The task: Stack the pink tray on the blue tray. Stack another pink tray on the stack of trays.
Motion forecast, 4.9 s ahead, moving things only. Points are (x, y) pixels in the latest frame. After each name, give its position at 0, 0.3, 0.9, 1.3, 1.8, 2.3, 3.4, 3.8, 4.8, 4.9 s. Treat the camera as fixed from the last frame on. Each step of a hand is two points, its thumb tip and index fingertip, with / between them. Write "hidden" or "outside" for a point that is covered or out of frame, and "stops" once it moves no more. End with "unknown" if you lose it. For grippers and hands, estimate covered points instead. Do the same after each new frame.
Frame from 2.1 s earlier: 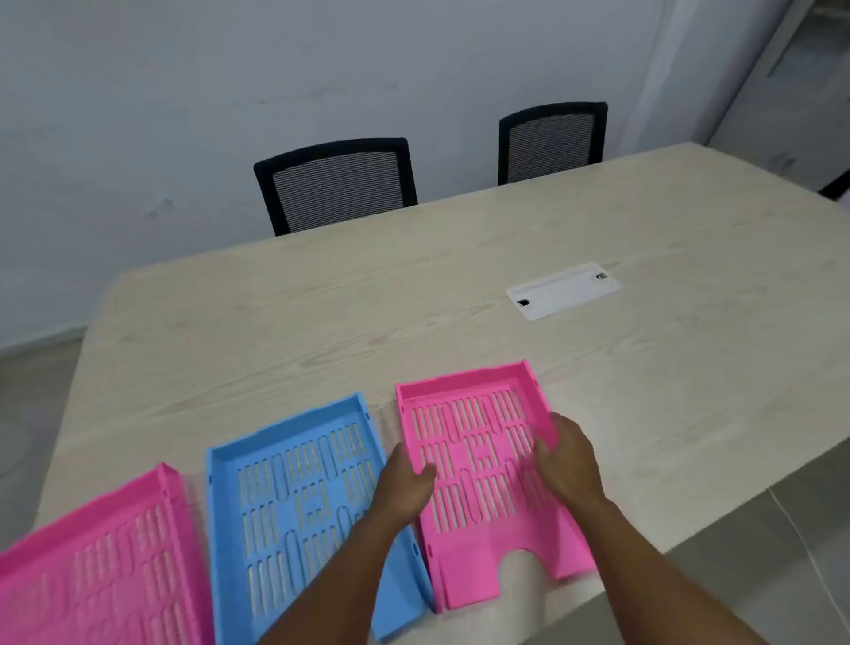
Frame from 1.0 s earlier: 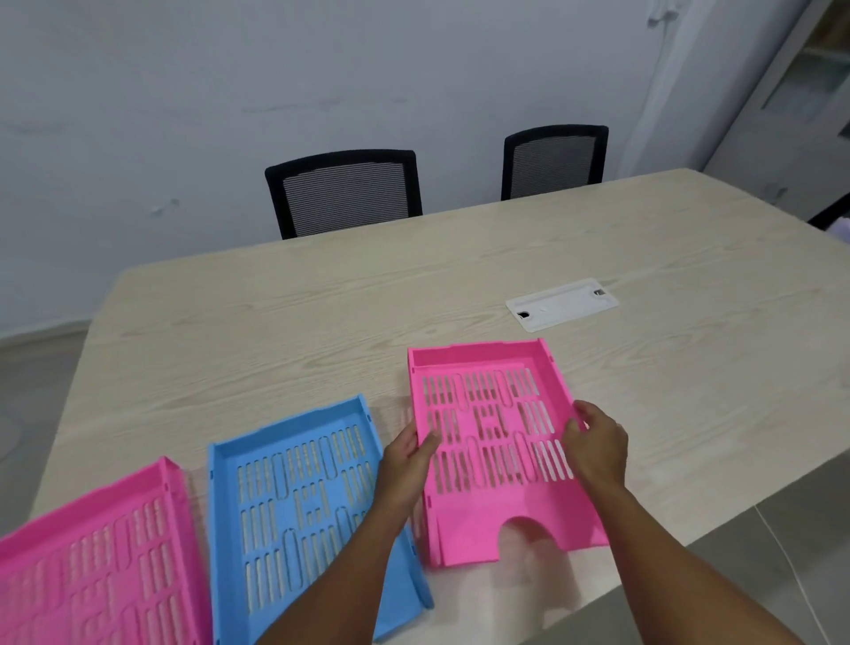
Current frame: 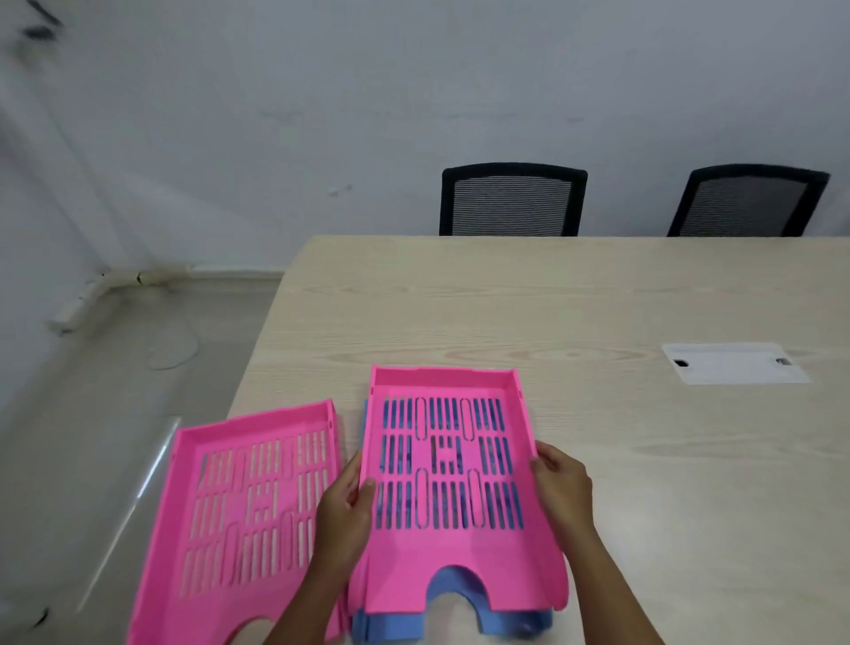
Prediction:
left hand: (372, 487)/(360, 452) (370, 491)/(356, 455) (364, 490)/(351, 453) (368, 488)/(358, 459) (367, 493)/(361, 464) (368, 491)/(359, 461) (373, 494)/(363, 468) (356, 491)/(349, 465) (146, 548)/(141, 519) (144, 554)/(129, 528)
right hand: (540, 464)/(523, 441) (533, 465)/(518, 442) (529, 463)/(520, 441) (532, 462)/(522, 441) (532, 460)/(515, 444) (538, 463)/(522, 444) (532, 474)/(515, 469) (520, 453)/(526, 432) (270, 512)/(298, 466) (272, 523)/(308, 473)

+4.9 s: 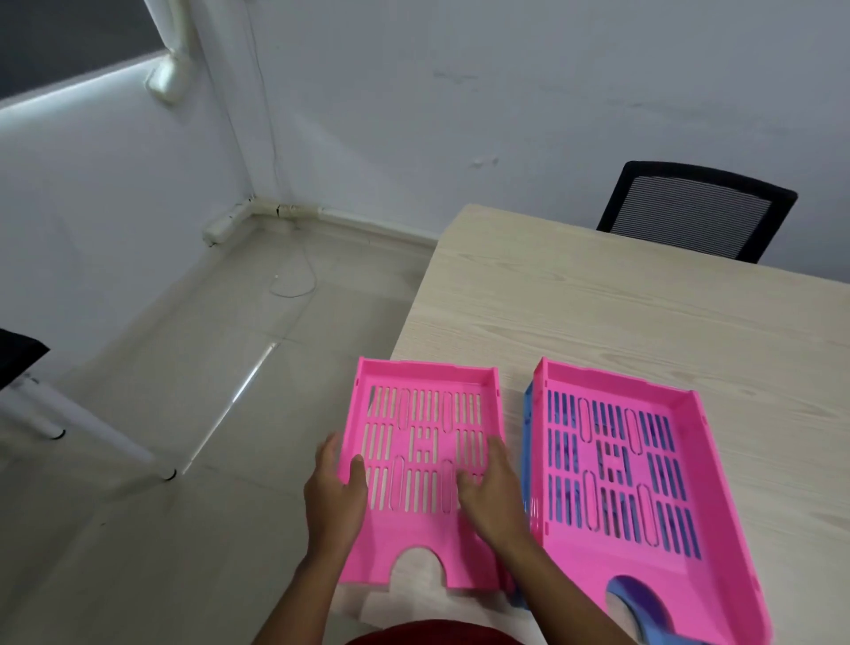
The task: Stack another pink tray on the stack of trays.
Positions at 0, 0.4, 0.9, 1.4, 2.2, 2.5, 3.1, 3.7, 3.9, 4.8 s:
pink plastic tray: (424, 460) (423, 459) (429, 417) (570, 435) (645, 462) (641, 468) (641, 470) (641, 467) (640, 468) (635, 470)
left hand: (357, 460)/(340, 433) (364, 467)/(347, 452) (363, 436)/(356, 418) (520, 441)/(484, 404) (597, 481)/(589, 436) (598, 482)/(578, 438) (603, 482)/(577, 440) (601, 469)/(583, 437) (591, 470)/(582, 444) (579, 459)/(573, 441)
right hand: (460, 469)/(489, 433) (470, 477)/(508, 447) (499, 432)/(524, 401) (679, 461)/(692, 434) (776, 491)/(780, 458) (771, 501)/(772, 463) (773, 504)/(769, 465) (771, 498)/(761, 460) (771, 503)/(755, 466) (763, 510)/(757, 471)

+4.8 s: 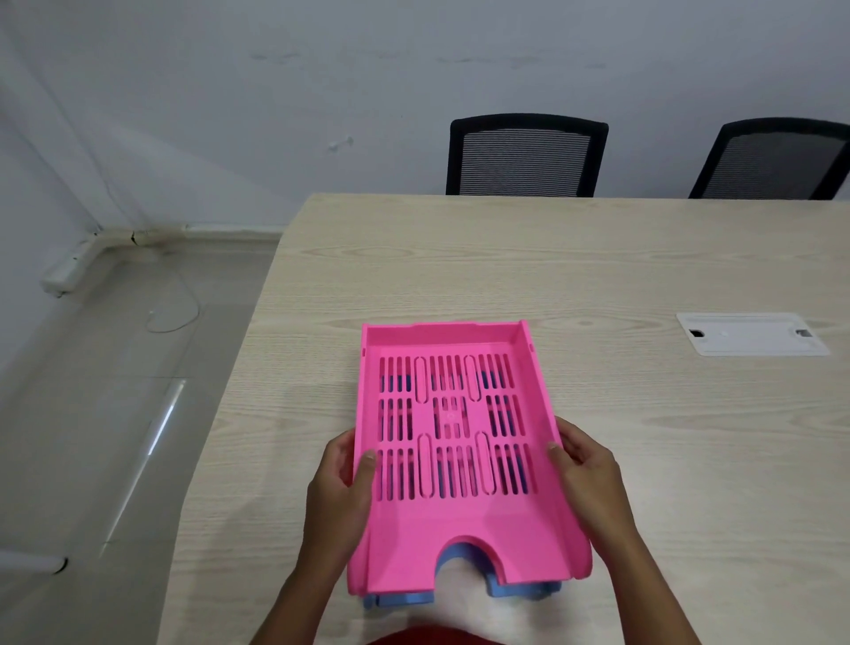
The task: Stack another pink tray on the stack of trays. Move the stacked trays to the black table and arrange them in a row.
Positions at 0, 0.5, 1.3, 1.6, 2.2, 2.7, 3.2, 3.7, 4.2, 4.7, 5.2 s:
blue plastic tray: (456, 485) (455, 483) (454, 482) (452, 481) (360, 523) (171, 605) outside outside outside outside outside
pink plastic tray: (456, 438) (456, 427) (456, 438) (455, 441) (338, 491) (75, 607) outside outside outside outside outside
left hand: (372, 452)/(369, 433) (390, 421)/(372, 415) (388, 433)/(368, 429) (384, 436)/(382, 430) (252, 535)/(268, 520) outside outside outside outside unknown
right hand: (551, 447)/(538, 412) (531, 418)/(521, 410) (540, 416)/(521, 429) (538, 418)/(513, 428) (418, 433)/(399, 444) (169, 498)/(167, 520) outside outside outside outside outside

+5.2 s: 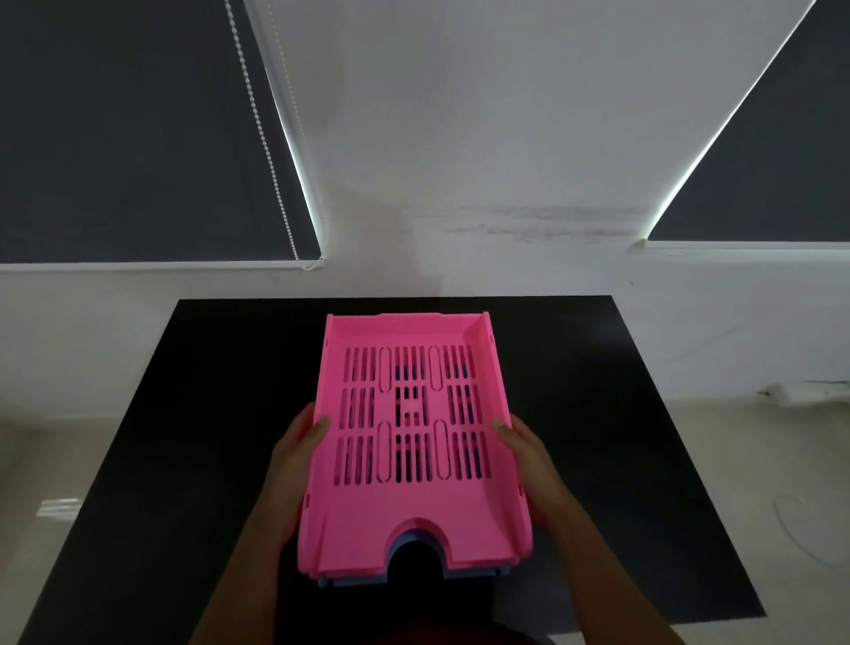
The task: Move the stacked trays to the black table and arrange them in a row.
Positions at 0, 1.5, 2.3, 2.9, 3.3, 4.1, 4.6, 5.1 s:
pink plastic tray: hidden (411, 439) (411, 439) (411, 439) (411, 439) (345, 409) (223, 448) (236, 455)
pink plastic tray: (412, 427) (601, 453) (593, 446) (585, 445) stops
left hand: (333, 424)/(336, 407) (568, 461)/(551, 429) (558, 451)/(543, 423) (534, 422)/(508, 384) (415, 425)/(403, 388) (266, 414)/(262, 392) (124, 454)/(128, 439) (142, 467)/(147, 461)
right hand: (491, 423)/(479, 414) (696, 451)/(672, 436) (681, 444)/(662, 429) (657, 411)/(650, 393) (525, 413)/(525, 391) (411, 411)/(401, 397) (262, 460)/(273, 427) (282, 458)/(279, 438)

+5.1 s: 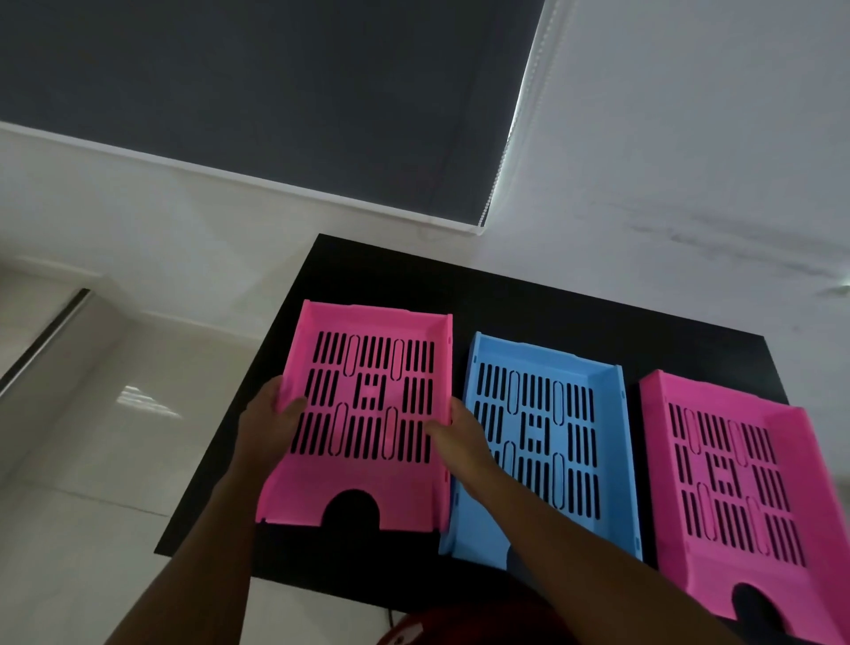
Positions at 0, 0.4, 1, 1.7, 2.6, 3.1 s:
pink plastic tray: (368, 406) (369, 406) (371, 409) (371, 409) (381, 409) (392, 374)
blue plastic tray: (537, 447) (537, 447) (537, 447) (537, 452) (537, 445) (541, 412)
pink plastic tray: (729, 493) (729, 493) (729, 493) (729, 493) (693, 483) (691, 451)
left hand: (302, 397)/(301, 392) (319, 398)/(300, 381) (491, 440)/(460, 389) (475, 450)/(473, 406) (475, 444)/(470, 406) (482, 406)/(477, 371)
right hand: (431, 424)/(427, 403) (457, 422)/(451, 428) (646, 460)/(678, 453) (631, 478)/(628, 477) (624, 479)/(622, 470) (622, 446)/(622, 439)

